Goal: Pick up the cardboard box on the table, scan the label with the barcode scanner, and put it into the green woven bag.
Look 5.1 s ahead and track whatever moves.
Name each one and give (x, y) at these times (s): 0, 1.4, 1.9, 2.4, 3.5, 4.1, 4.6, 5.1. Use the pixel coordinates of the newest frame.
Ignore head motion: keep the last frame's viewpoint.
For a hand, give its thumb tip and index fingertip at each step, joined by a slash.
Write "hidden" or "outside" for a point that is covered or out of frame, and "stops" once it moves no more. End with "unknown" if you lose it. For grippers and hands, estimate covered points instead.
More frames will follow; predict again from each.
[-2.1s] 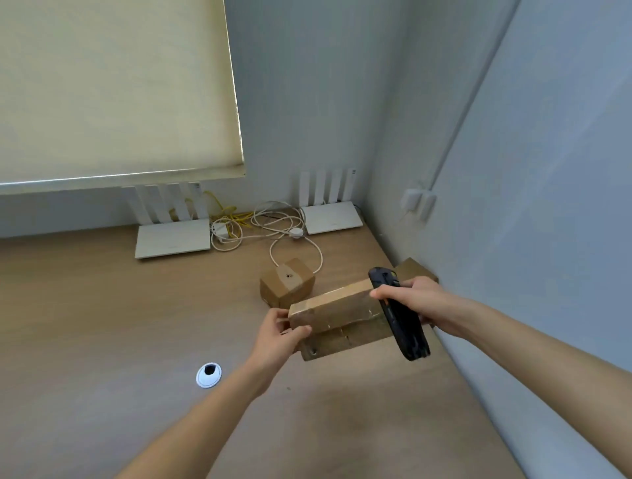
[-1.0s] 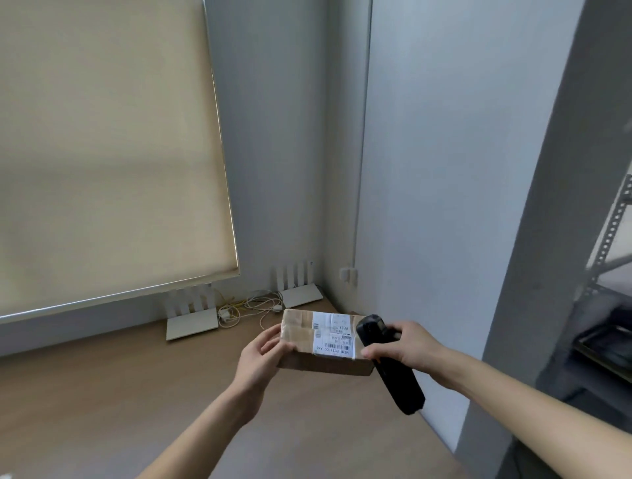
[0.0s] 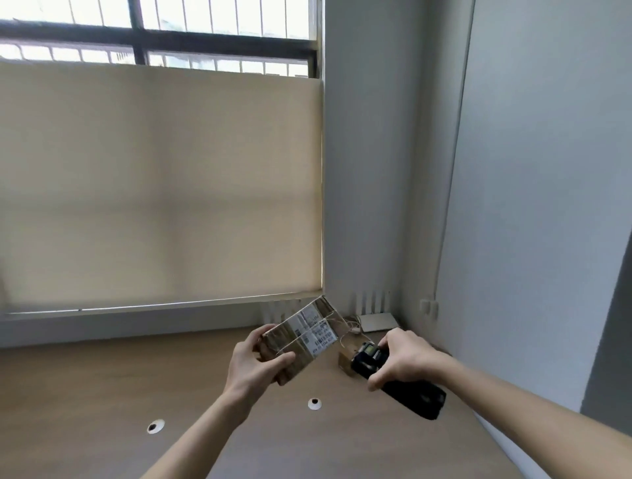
black barcode scanner: (398, 382) outside hidden hidden outside outside outside outside
long flat taped cardboard box: (304, 339) outside hidden hidden hidden hidden hidden hidden
left hand: (296, 361)/(282, 331) outside unknown
right hand: (364, 388)/(378, 367) outside unknown

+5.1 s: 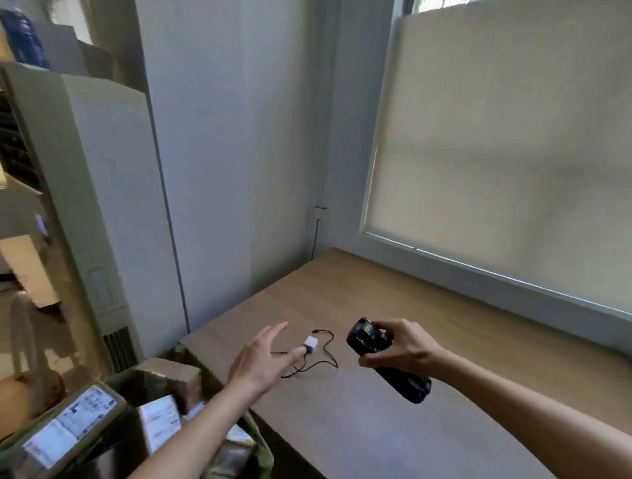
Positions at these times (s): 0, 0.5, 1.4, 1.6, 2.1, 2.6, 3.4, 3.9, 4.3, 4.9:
black barcode scanner: (388, 360) outside hidden hidden outside outside outside outside outside hidden
left hand: (306, 345)/(288, 319) outside unknown
right hand: (361, 361)/(364, 343) outside unknown

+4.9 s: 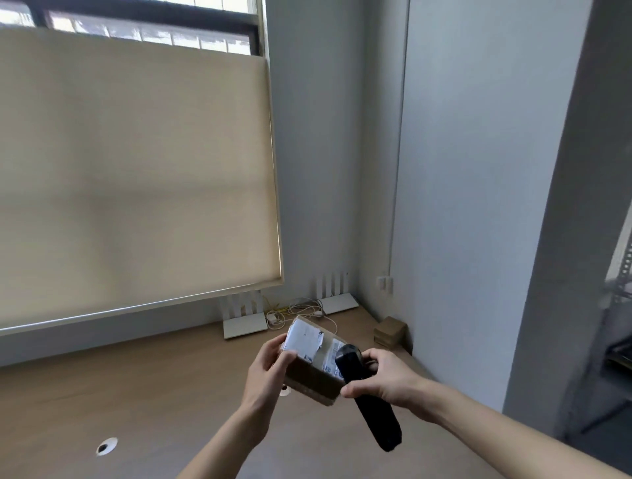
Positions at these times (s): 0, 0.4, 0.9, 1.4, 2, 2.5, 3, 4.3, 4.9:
black barcode scanner: (368, 397) (308, 416) (254, 429) (234, 428) outside hidden hidden hidden outside
small taped cardboard box: (316, 360) (236, 379) (100, 406) (78, 411) outside hidden hidden hidden hidden
left hand: (297, 355)/(295, 337) (208, 374)/(212, 350) (54, 406)/(70, 370) (27, 407)/(39, 373) outside unknown
right hand: (344, 400)/(353, 367) (275, 431)/(289, 384) (217, 464)/(233, 413) (192, 468)/(211, 415) outside unknown

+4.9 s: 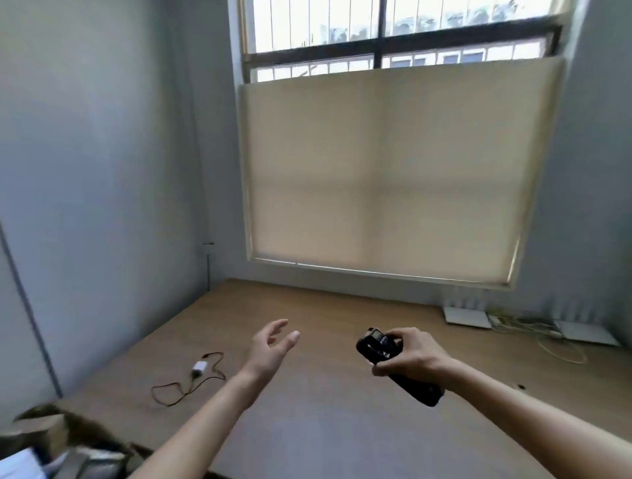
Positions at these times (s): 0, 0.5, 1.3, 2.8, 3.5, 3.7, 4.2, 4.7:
black barcode scanner: (399, 367) outside outside outside outside outside outside outside
left hand: (297, 336)/(290, 325) outside/(616, 334) outside outside outside outside outside outside
right hand: (374, 375)/(380, 356) outside outside outside outside outside outside outside

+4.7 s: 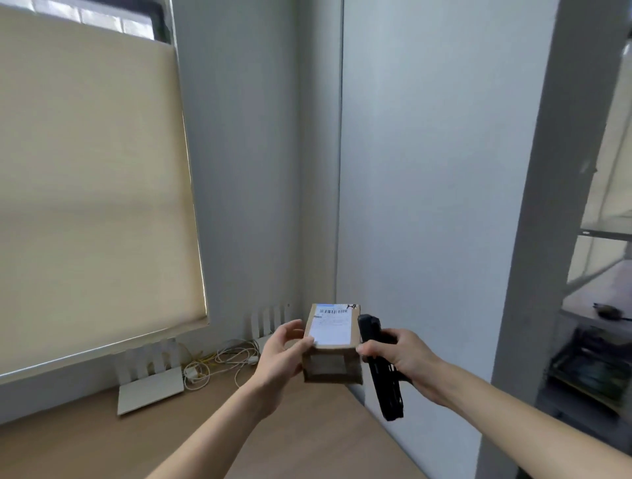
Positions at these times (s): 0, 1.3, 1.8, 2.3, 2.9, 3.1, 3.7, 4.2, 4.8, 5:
black barcode scanner: (381, 367) (368, 377) (358, 379) (344, 396) outside hidden hidden hidden hidden hidden
cardboard box with black-marked label: (332, 342) (296, 363) (267, 362) (244, 384) outside hidden hidden hidden hidden hidden
left hand: (312, 339)/(309, 327) (283, 353)/(266, 331) (258, 356)/(236, 336) (237, 377)/(209, 354) outside unknown
right hand: (360, 352)/(360, 346) (339, 390)/(341, 359) (326, 399)/(334, 359) (309, 420)/(316, 372) outside unknown

